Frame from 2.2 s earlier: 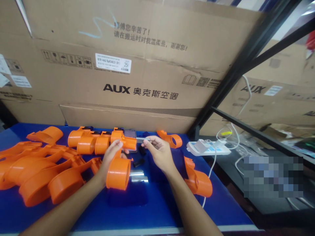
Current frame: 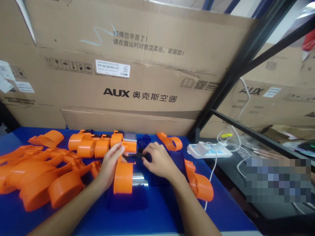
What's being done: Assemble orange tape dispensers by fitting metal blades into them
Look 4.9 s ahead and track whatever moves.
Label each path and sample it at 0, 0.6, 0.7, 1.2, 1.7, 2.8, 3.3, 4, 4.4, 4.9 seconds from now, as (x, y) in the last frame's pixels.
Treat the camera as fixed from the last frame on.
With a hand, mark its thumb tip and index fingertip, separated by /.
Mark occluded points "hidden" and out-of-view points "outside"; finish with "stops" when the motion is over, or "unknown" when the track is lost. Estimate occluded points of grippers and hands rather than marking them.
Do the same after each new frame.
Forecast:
orange tape dispenser: (124, 171) (132, 177) (132, 177) (121, 168) (123, 171) (124, 174) (121, 173) (129, 181) (124, 183) (123, 183)
black roller: (142, 155) (134, 146) (133, 146) (126, 141) (129, 144) (130, 145) (129, 144) (126, 149) stops
small blue plastic end cap: hidden hidden hidden hidden hidden hidden (145, 147) (141, 148) (135, 154) (135, 155)
left hand: (125, 146)/(125, 147) (131, 152)/(130, 145) (131, 152)/(130, 145) (121, 144)/(122, 151) (124, 147)/(124, 151) (126, 148)/(126, 151) (124, 147)/(125, 152) (133, 153)/(130, 148) (132, 155)/(128, 143) (132, 154)/(128, 142)
right hand: (144, 157)/(143, 155) (140, 149)/(136, 143) (139, 150)/(135, 144) (148, 152)/(146, 146) (146, 156)/(144, 152) (150, 155)/(141, 146) (148, 148)/(144, 145) (141, 149)/(142, 146) (137, 155)/(139, 158) (134, 158)/(139, 160)

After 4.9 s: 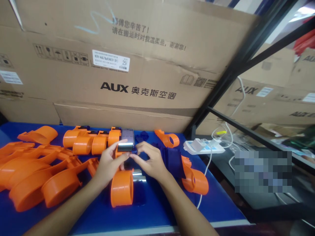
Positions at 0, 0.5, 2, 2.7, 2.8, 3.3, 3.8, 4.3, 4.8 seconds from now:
orange tape dispenser: (122, 180) (122, 180) (127, 192) (123, 182) (122, 181) (123, 183) (122, 180) stops
black roller: (125, 147) (125, 147) (132, 152) hidden hidden hidden hidden hidden hidden
small blue plastic end cap: (134, 151) (134, 152) (140, 158) (128, 147) (128, 146) (129, 148) (128, 146) stops
left hand: (131, 151)/(127, 138) (130, 151)/(127, 140) (138, 160)/(132, 142) (128, 147)/(136, 146) (127, 146)/(136, 147) (128, 148)/(135, 147) (128, 147)/(135, 146) (128, 146)/(134, 145) (126, 145)/(133, 144)
right hand: (133, 155)/(139, 156) (137, 156)/(139, 157) (141, 149)/(134, 142) (149, 138)/(145, 142) (151, 143)/(151, 144) (149, 153)/(148, 145) (150, 149)/(145, 144) (148, 150)/(145, 149) (152, 149)/(148, 144)

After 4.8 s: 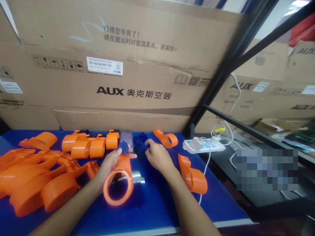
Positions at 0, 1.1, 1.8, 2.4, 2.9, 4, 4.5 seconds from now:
orange tape dispenser: (120, 181) (129, 171) (135, 163) (116, 150) (115, 149) (119, 161) (115, 162)
small blue plastic end cap: (125, 147) (118, 147) (119, 148) hidden hidden hidden hidden
translucent blue plastic guard: (148, 148) (137, 143) (133, 146) (129, 153) (128, 153) (122, 139) (119, 138)
left hand: (122, 147)/(130, 145) (121, 150)/(123, 140) (121, 150)/(119, 137) (123, 148)/(115, 138) (120, 148)/(114, 140) (112, 141)/(120, 142) unknown
right hand: (149, 150)/(145, 145) (135, 147)/(135, 139) (134, 152)/(130, 140) (129, 160)/(126, 142) (128, 162)/(125, 142) (167, 139)/(175, 131) (168, 135)/(170, 130)

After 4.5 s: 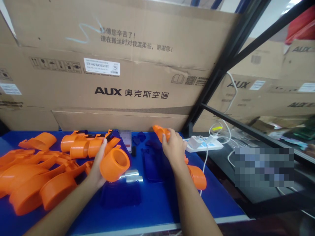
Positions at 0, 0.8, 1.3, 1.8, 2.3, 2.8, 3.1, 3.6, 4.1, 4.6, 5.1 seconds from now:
orange tape dispenser: (113, 161) (105, 163) (125, 146) (160, 133) (168, 134) (163, 137) (163, 137) (163, 137) (165, 139) stops
orange tape dispenser: (162, 133) (138, 162) (131, 167) (136, 165) (137, 165) (137, 165) (138, 164) (136, 166) (129, 172) (125, 166) (109, 166)
right hand: (165, 134)/(168, 129) (145, 151)/(138, 148) (131, 157)/(132, 140) (168, 130)/(166, 130) (166, 133)/(177, 131) (163, 135)/(171, 129) (168, 138)/(170, 132) (165, 136)/(169, 129) (130, 168)/(129, 166) (127, 160)/(121, 158) (131, 176)/(130, 170)

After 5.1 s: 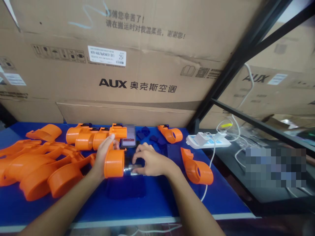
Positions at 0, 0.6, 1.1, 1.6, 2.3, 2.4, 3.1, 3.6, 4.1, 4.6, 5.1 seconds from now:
orange tape dispenser: (115, 159) (117, 159) (121, 163) (124, 165) (122, 168) (123, 168) (124, 167) (123, 171) (125, 174) (124, 171) (123, 164)
metal blade: (132, 168) (133, 168) (140, 136) (143, 134) (140, 138) (140, 138) (137, 136) (136, 139) (133, 140) (129, 137) (125, 134)
left hand: (115, 134)/(116, 145) (117, 136)/(119, 147) (122, 138)/(124, 148) (125, 140)/(127, 149) (126, 141)/(127, 150) (127, 141)/(128, 151) (125, 140)/(127, 154) (128, 142)/(128, 156) (129, 145)/(129, 160) (127, 142)/(126, 155) (123, 138)/(123, 152)
right hand: (135, 170)/(135, 164) (136, 166)/(134, 166) (143, 137)/(142, 140) (144, 135)/(142, 132) (140, 139)/(138, 138) (140, 139)/(136, 138) (145, 136)/(144, 139) (143, 142)/(143, 145) (141, 142)/(142, 147) (144, 137)/(143, 141) (140, 151)/(141, 149)

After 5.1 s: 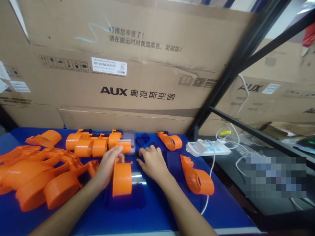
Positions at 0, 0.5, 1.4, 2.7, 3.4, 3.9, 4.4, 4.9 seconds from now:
orange tape dispenser: (123, 172) (128, 180) (123, 174) (120, 174) (124, 176) (127, 181) (121, 181) (121, 183)
black roller: (139, 154) (130, 147) (127, 144) (126, 144) (125, 144) (123, 148) stops
small blue plastic end cap: hidden hidden hidden (142, 156) (139, 142) (134, 146) (132, 149) (131, 154)
left hand: (123, 145)/(122, 159) (130, 152)/(129, 158) (124, 147)/(125, 161) (123, 147)/(125, 161) (125, 149)/(125, 158) (129, 153)/(127, 154) (125, 150)/(125, 151) (125, 154)/(125, 153)
right hand: (140, 158)/(140, 156) (138, 152)/(132, 146) (144, 154)/(145, 152) (143, 156)/(142, 156) (140, 144)/(141, 134) (134, 151)/(132, 141) (131, 155)/(131, 145) (130, 158)/(134, 159)

